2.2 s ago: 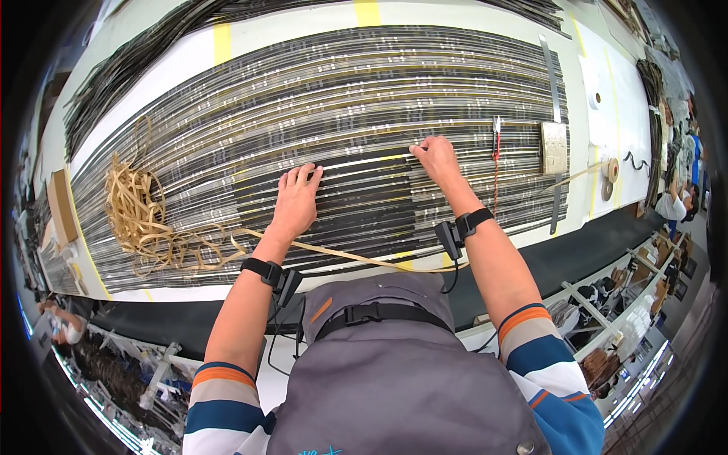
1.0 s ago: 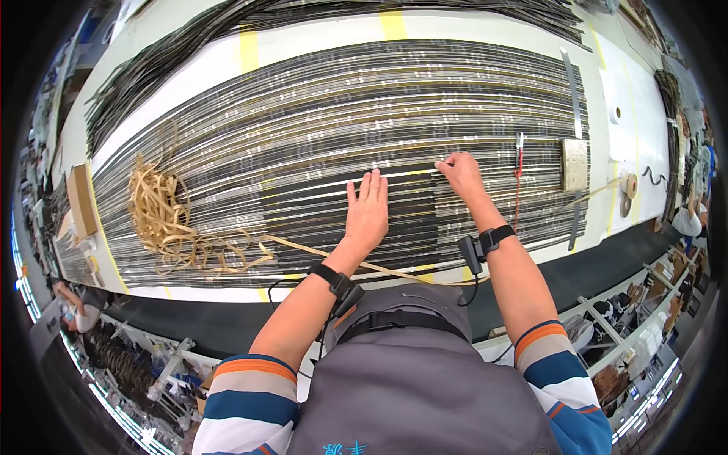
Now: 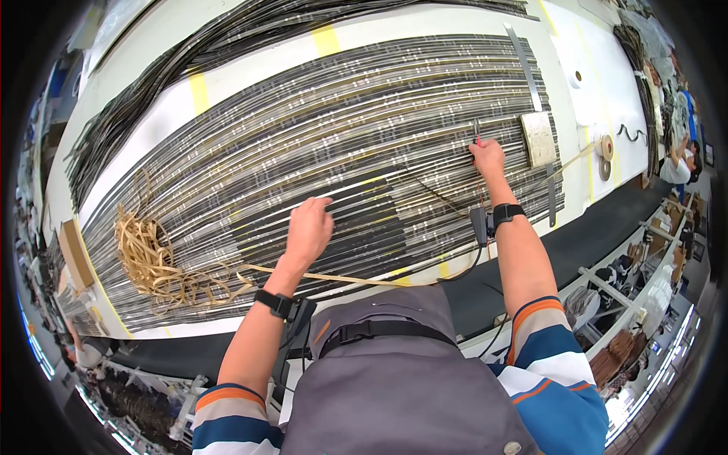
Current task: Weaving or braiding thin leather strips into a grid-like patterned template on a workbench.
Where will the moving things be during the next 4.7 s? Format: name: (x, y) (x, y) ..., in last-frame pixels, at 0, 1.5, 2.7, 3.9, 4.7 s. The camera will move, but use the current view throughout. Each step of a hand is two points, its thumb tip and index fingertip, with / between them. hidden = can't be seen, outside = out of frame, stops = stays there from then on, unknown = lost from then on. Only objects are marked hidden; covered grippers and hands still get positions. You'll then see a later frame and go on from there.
red-handled thread snips: (478, 136) (386, 186) (470, 153) (471, 139) (471, 139)
long tan backing strip: (350, 280) (350, 280) (350, 280) (252, 293) (251, 257)
thin dark leather strip: hidden hidden hidden (394, 260) (319, 269)
left hand: (326, 216)/(328, 204) (390, 164)/(388, 162) (373, 217)/(371, 217) (140, 345)/(145, 342) (187, 284)/(181, 271)
right hand: (468, 145)/(479, 147) (377, 195)/(390, 204) (466, 160)/(470, 172) (405, 252)/(408, 260) (321, 271)/(335, 273)

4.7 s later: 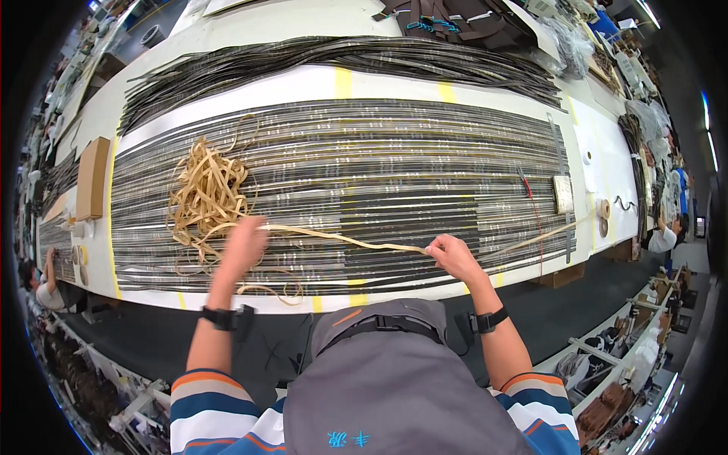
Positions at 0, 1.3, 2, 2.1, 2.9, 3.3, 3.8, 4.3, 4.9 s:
long tan backing strip: (339, 238) (331, 240) (314, 244) (317, 242) (402, 250) (361, 252) (335, 246) (347, 278) (277, 273)
thin dark leather strip: (423, 250) (411, 245) (403, 240) (405, 237) (413, 232) (442, 224) (416, 234) (395, 255) (365, 259)
left hand: (264, 239)/(260, 224) (407, 249)/(411, 255) (398, 241)/(404, 242) (400, 238)/(404, 240) (378, 250)/(379, 255) (309, 275)/(314, 269) (277, 271)/(277, 274) (260, 260)/(262, 248) (346, 262)/(351, 253)
right hand: (428, 250)/(435, 257) (417, 240)/(422, 242) (409, 238)/(413, 241) (414, 235)/(414, 240) (431, 221)/(431, 227) (449, 211)/(449, 224) (422, 232)/(418, 230) (401, 247)/(396, 245) (389, 266)/(381, 262)

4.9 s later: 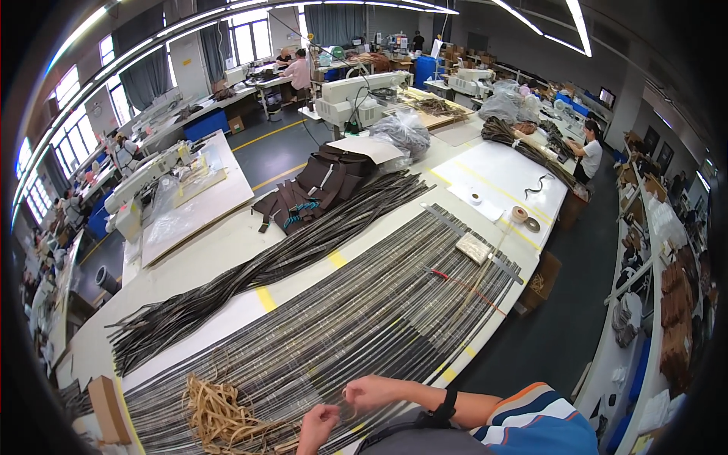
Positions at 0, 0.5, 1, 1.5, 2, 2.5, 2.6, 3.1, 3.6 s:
thin dark leather strip: (345, 407) (346, 390) stops
left hand: (336, 416)/(336, 409) (344, 404)/(347, 400) (347, 406)/(350, 401) (348, 407)/(352, 402) stops

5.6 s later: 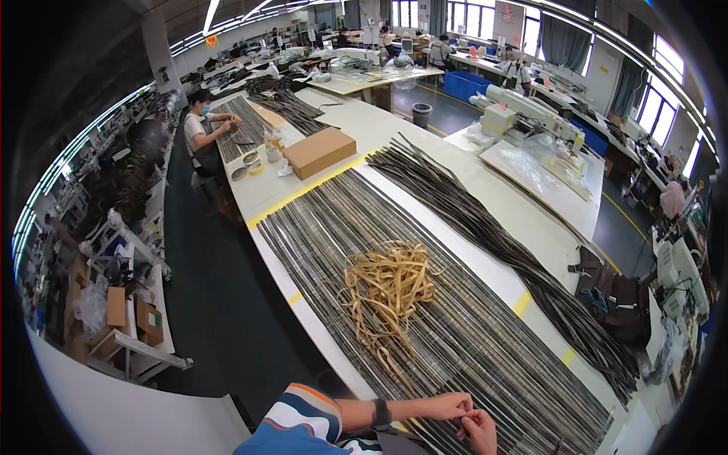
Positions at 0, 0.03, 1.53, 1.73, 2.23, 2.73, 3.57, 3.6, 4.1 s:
thin dark leather strip: (463, 419) (463, 419) (450, 401) (451, 400) (464, 408) (459, 413) stops
left hand: (466, 412)/(468, 411) (466, 411)/(468, 411) (445, 400)/(450, 392) (449, 387)/(451, 386) (447, 411)/(447, 409) (445, 416)/(443, 414) stops
right hand: (467, 419)/(464, 418) (467, 418)/(464, 417) (450, 412)/(446, 413) (457, 409)/(453, 410) (477, 406)/(472, 407) (472, 411)/(466, 413) stops

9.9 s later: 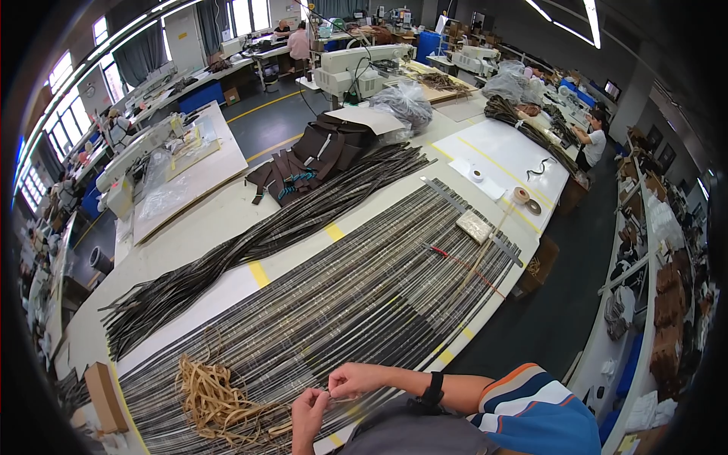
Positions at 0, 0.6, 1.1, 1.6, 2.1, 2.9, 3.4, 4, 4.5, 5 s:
thin dark leather strip: (329, 395) (323, 396) (324, 404) (328, 405) (347, 408) (382, 401) (345, 400) (315, 397) (337, 393) (339, 387)
left hand: (325, 393)/(327, 397) (333, 400)/(333, 404) (331, 408)/(331, 411) (334, 412)/(333, 415) (354, 415)/(354, 417) (385, 405)/(384, 407) (343, 402)/(342, 403) (318, 403)/(316, 405) (336, 395)/(338, 398) (338, 391)/(336, 390)
right hand: (332, 393)/(337, 394) (331, 397)/(328, 394) (327, 399)/(331, 400) (329, 400)/(337, 408) (350, 407)/(358, 411) (387, 398)/(384, 395) (352, 397)/(356, 398) (319, 394)/(316, 391) (342, 392)/(347, 392) (348, 383)/(350, 384)

